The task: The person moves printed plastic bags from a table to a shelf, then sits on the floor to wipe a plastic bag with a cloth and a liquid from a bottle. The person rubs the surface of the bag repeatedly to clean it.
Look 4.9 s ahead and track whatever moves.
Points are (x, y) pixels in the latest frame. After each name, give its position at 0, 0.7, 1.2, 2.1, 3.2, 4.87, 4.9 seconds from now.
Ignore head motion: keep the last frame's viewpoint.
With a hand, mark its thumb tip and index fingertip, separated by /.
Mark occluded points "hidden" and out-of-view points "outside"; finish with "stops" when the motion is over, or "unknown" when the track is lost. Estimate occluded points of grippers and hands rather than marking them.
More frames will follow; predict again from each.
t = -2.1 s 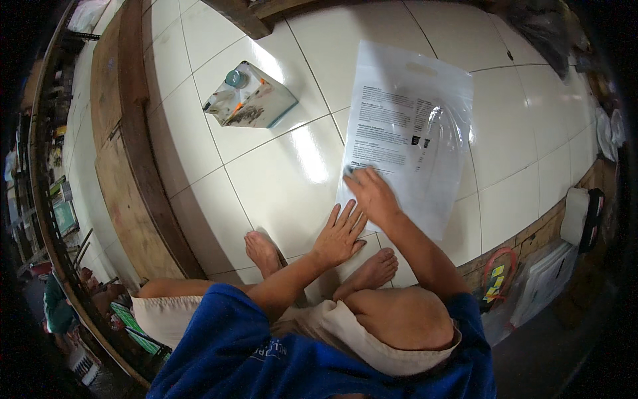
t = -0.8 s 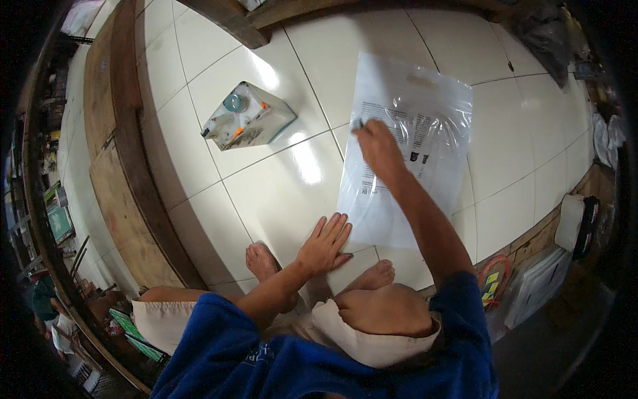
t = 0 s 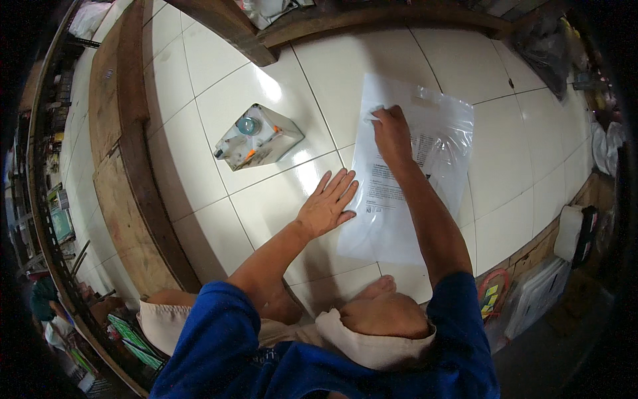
small white cloth: (375, 114) (364, 124) (365, 117) (404, 129) (384, 139) (376, 154) (363, 154)
left hand: (354, 214)/(356, 183) (362, 170)/(359, 115) (360, 169)/(355, 114) (356, 176)/(358, 115) (354, 176)/(359, 119) (349, 177)/(357, 120) (349, 177)/(356, 120)
right hand: (375, 125)/(373, 117) (369, 137)/(369, 133) (368, 131)/(367, 125) (402, 139)/(403, 133) (386, 151)/(385, 148) (379, 164)/(378, 158) (375, 165)/(374, 159)

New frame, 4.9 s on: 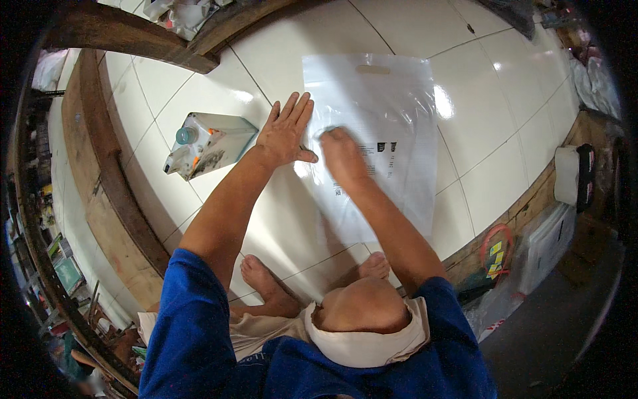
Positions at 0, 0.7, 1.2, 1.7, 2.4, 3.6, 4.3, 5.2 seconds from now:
small white cloth: (326, 134) (390, 145) (401, 147) (404, 144) (325, 156) (400, 155) (333, 162) (342, 162)
right hand: (340, 142)/(339, 136) (394, 148)/(395, 148) (399, 147)/(401, 146) (402, 147)/(399, 146) (336, 164)/(334, 161) (401, 157)/(398, 154) (342, 171)/(339, 166) (353, 168)/(353, 164)

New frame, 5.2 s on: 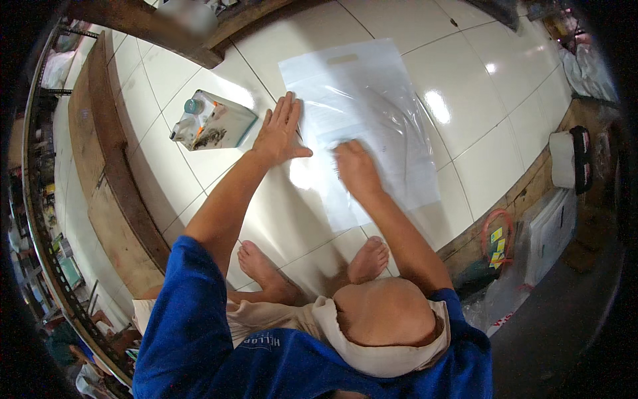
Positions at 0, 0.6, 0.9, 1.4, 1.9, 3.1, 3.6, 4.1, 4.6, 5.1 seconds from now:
small white cloth: (338, 148) (391, 143) (330, 166) (336, 166) (353, 166) (397, 154) (366, 171) (354, 181) (350, 180) (337, 198)
left hand: (310, 153)/(298, 100) (328, 198)/(312, 149) (327, 198)/(313, 148) unknown
right hand: (349, 153)/(349, 150) (391, 145)/(393, 142) (338, 173)/(337, 171) (344, 171)/(343, 168) (357, 173)/(356, 170) (400, 153)/(402, 154) (375, 165)/(371, 161) (371, 174)/(370, 173) (372, 168)/(378, 167) (353, 195)/(352, 159)

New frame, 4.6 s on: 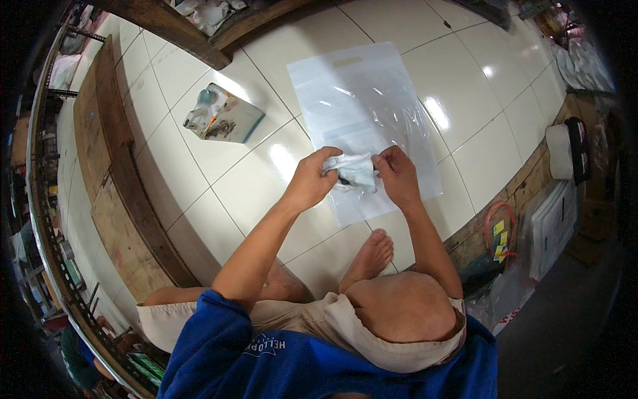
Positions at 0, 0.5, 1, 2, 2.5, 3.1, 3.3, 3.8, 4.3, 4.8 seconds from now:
small white cloth: (352, 172) (340, 187) (352, 189) (329, 174) (357, 151) (327, 168) (398, 119) (383, 108) (333, 127) (308, 120)
left hand: (334, 173)/(339, 155) (332, 172)/(341, 152) (350, 192)/(356, 185) (334, 196)/(323, 148) (337, 198)/(321, 146) unknown
right hand: (372, 160)/(378, 160) (355, 183)/(353, 150) (355, 184)/(353, 172) (332, 186)/(333, 178) (365, 159)/(364, 153) (335, 171)/(333, 166) (386, 132)/(388, 125) (377, 118)/(378, 114) (340, 142)/(339, 138) (322, 130)/(321, 126)

